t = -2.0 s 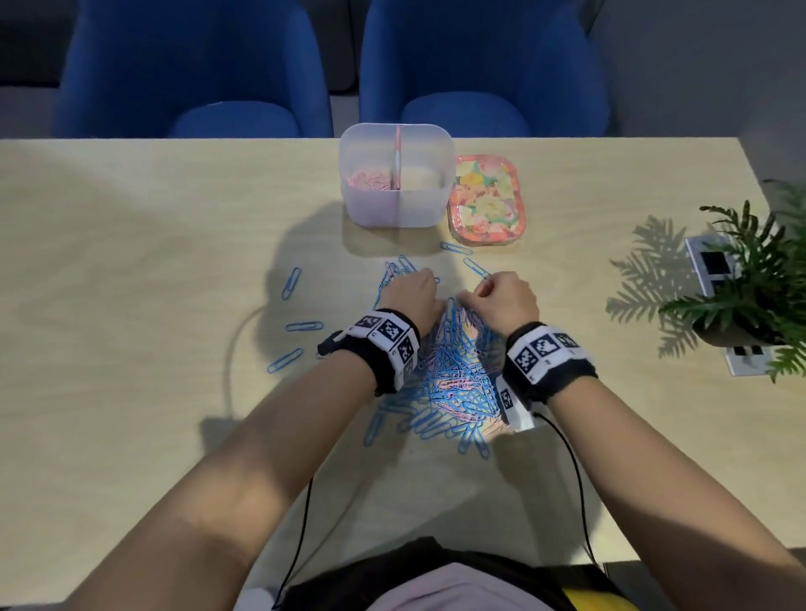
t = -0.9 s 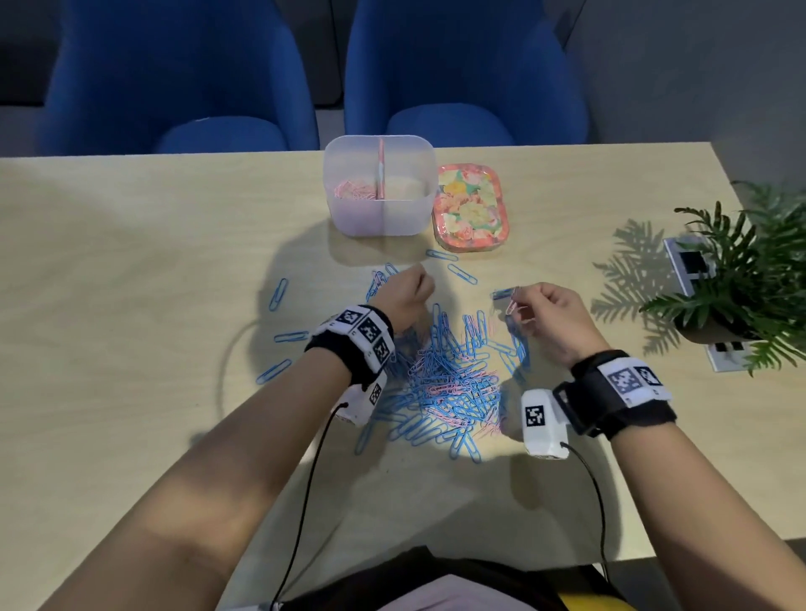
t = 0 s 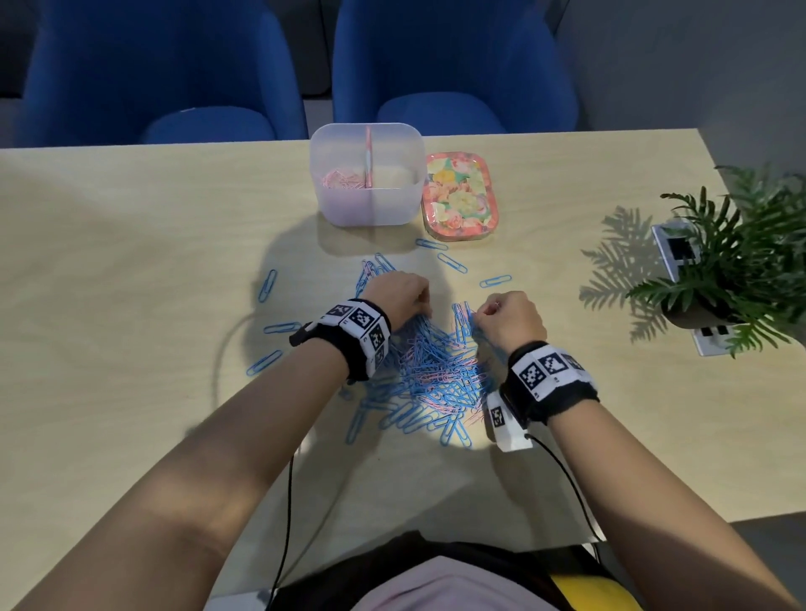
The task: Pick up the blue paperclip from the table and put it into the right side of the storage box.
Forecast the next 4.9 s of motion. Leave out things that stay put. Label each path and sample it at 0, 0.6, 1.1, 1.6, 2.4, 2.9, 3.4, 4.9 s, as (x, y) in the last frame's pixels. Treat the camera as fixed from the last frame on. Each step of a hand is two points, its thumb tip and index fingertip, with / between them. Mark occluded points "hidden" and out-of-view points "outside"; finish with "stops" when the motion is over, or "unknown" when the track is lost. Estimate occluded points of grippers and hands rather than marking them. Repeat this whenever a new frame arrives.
bunch of pink paperclips: hidden hidden (521, 328) (507, 320) (487, 307) (486, 312) (483, 305) hidden
left hand: (433, 305)/(424, 300) (422, 306)/(419, 300) (435, 302)/(426, 303) (460, 280)/(450, 293) (455, 321)/(453, 314) (463, 322)/(446, 309) (438, 313)/(423, 317) (356, 289)/(350, 289)
right hand: (479, 320)/(479, 324) (501, 302)/(500, 310) (484, 333)/(497, 345) (490, 311)/(502, 319) (472, 311)/(476, 318) (491, 308)/(488, 314) (453, 310)/(468, 321) (353, 161)/(333, 171)

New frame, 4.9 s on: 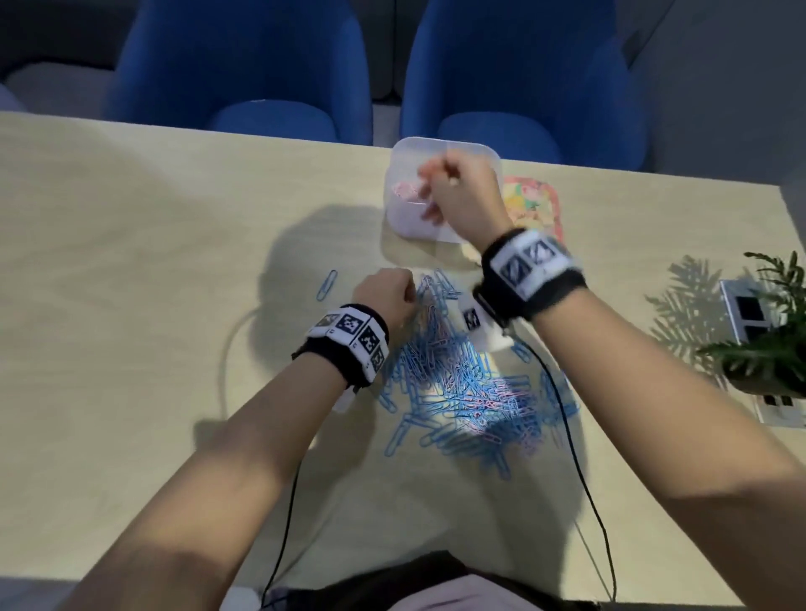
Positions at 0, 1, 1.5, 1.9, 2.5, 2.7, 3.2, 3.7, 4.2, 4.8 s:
bunch of pink paperclips: hidden hidden hidden hidden hidden hidden (476, 320) (506, 311) (516, 320) hidden
left hand: (413, 302)/(406, 300) (425, 315)/(415, 315) (397, 288)/(398, 288) (424, 293)/(424, 292) (408, 289)/(410, 285) (417, 291)/(417, 298) (420, 308)/(414, 310) (452, 327)/(432, 332) (424, 316)/(431, 316) (438, 328)/(435, 324)
right hand: (438, 178)/(419, 186) (474, 291)/(473, 295) (438, 287)/(443, 294) (461, 324)/(461, 324) (458, 315)/(461, 320) (487, 287)/(485, 298) (482, 315)/(471, 316) (502, 316)/(511, 324) (516, 315)/(502, 306) (500, 338)/(508, 343)

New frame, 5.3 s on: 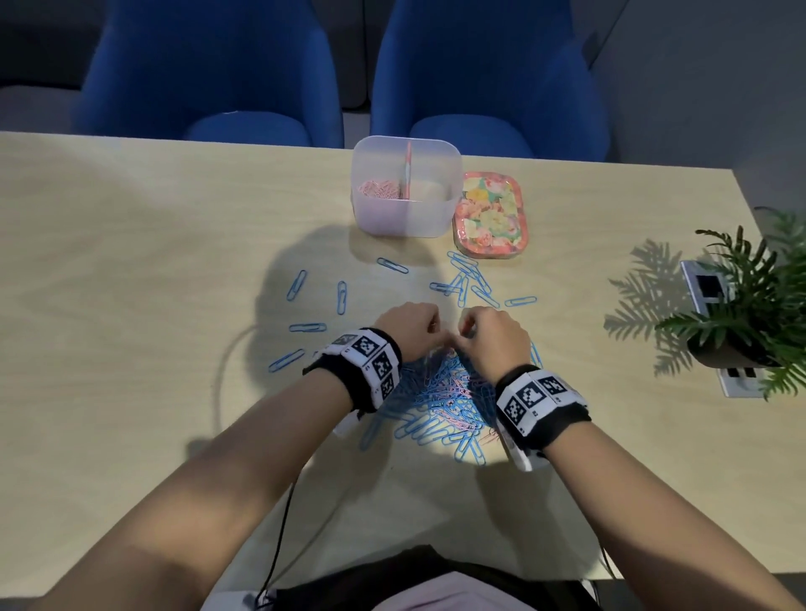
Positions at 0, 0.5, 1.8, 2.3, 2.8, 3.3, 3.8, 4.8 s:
left hand: (452, 333)/(432, 336) (449, 332)/(435, 322) (417, 323)/(415, 329) (392, 289)/(391, 288) (420, 327)/(418, 322) (402, 291)/(402, 302) (430, 350)/(422, 343) (390, 155)/(387, 155)
right hand: (448, 337)/(461, 337) (466, 336)/(477, 345) (464, 350)/(475, 358) (424, 332)/(430, 338) (442, 354)/(449, 361) (432, 369)/(442, 368) (488, 317)/(494, 327) (464, 183)/(451, 178)

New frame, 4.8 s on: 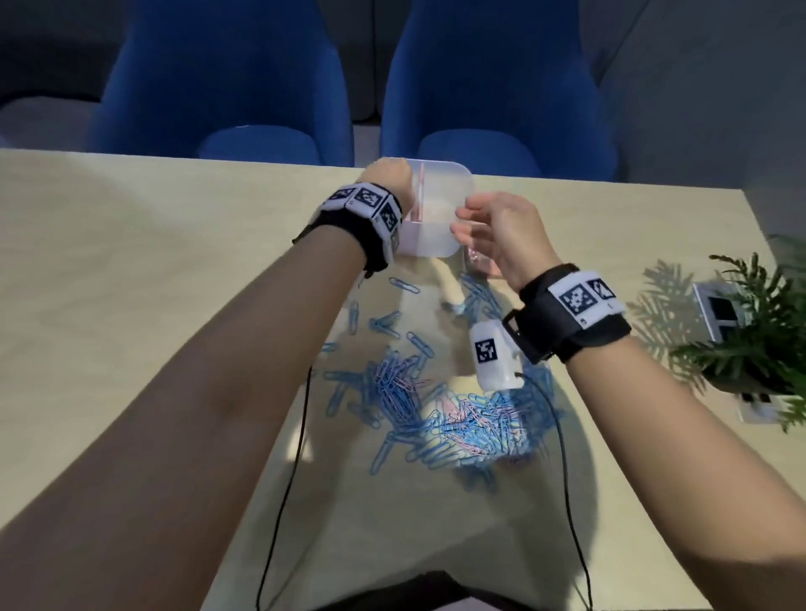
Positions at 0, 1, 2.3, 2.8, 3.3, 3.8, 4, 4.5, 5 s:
left hand: (404, 178)/(401, 178) (397, 367)/(386, 351) (375, 359)/(374, 353) (382, 375)/(376, 367) (384, 366)/(381, 361) (390, 341)/(388, 340) (400, 338)/(411, 342) (479, 359)/(466, 357) (417, 309)/(418, 329)
right hand: (478, 209)/(466, 204) (478, 355)/(467, 354) (399, 363)/(414, 365) (402, 367)/(405, 373) (470, 340)/(455, 329) (438, 342)/(439, 347) (484, 337)/(481, 332) (501, 358)/(490, 372) (467, 375)/(462, 377)

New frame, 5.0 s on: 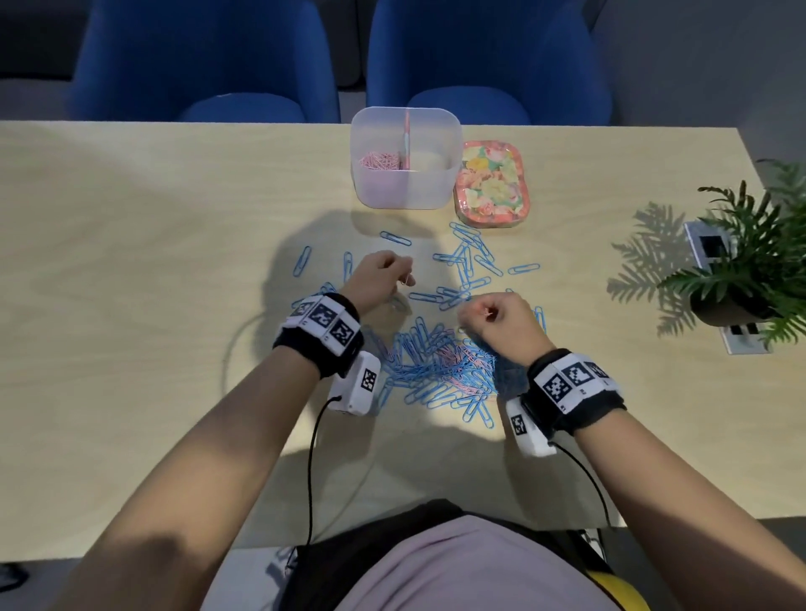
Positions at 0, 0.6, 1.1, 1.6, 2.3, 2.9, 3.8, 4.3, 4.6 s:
bunch of pink paperclips: hidden hidden hidden hidden hidden hidden hidden (451, 203) (403, 130)
left hand: (409, 258)/(410, 276) (405, 314)/(398, 316) (406, 333)/(402, 331) (403, 314)/(399, 316) (400, 316)/(389, 315) (382, 334)/(370, 330) (373, 340)/(367, 338) (375, 338)/(370, 338) (369, 293)/(363, 301)
right hand: (460, 320)/(456, 323) (467, 306)/(455, 307) (451, 330)/(452, 335) (434, 335)/(452, 341) (414, 320)/(417, 329) (444, 305)/(445, 305) (423, 324)/(439, 343) (437, 190)/(432, 186) (402, 85)/(401, 108)

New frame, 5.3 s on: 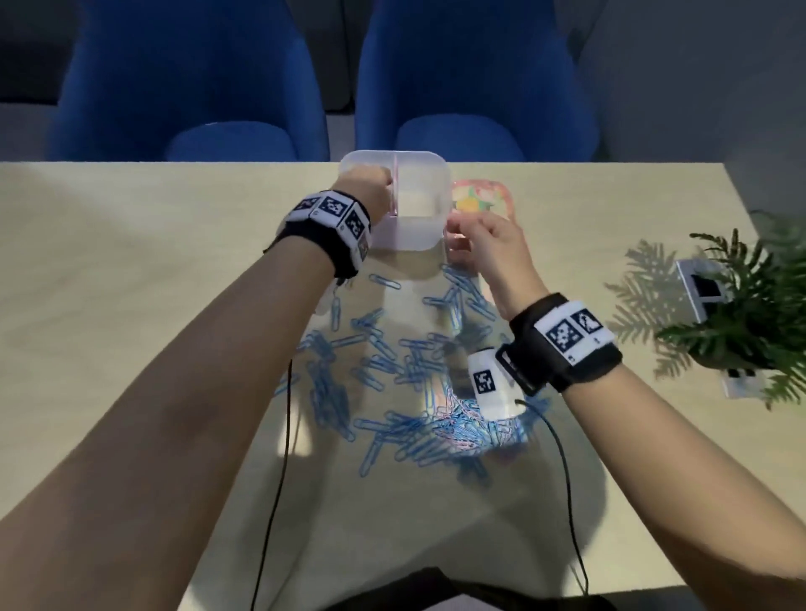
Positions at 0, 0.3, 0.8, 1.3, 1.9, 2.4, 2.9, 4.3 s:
left hand: (382, 178)/(384, 173) (325, 221)/(324, 223) (354, 277)/(341, 279) (349, 296)/(327, 296) (406, 338)/(418, 344) (410, 398)/(411, 396) (449, 412)/(437, 384) (436, 386)/(447, 385)
right hand: (457, 226)/(447, 230) (490, 339)/(479, 339) (451, 399)/(449, 388) (460, 366)/(460, 380) (495, 378)/(482, 367) (474, 415)/(492, 429) (468, 414)/(487, 420) (523, 393)/(536, 392)

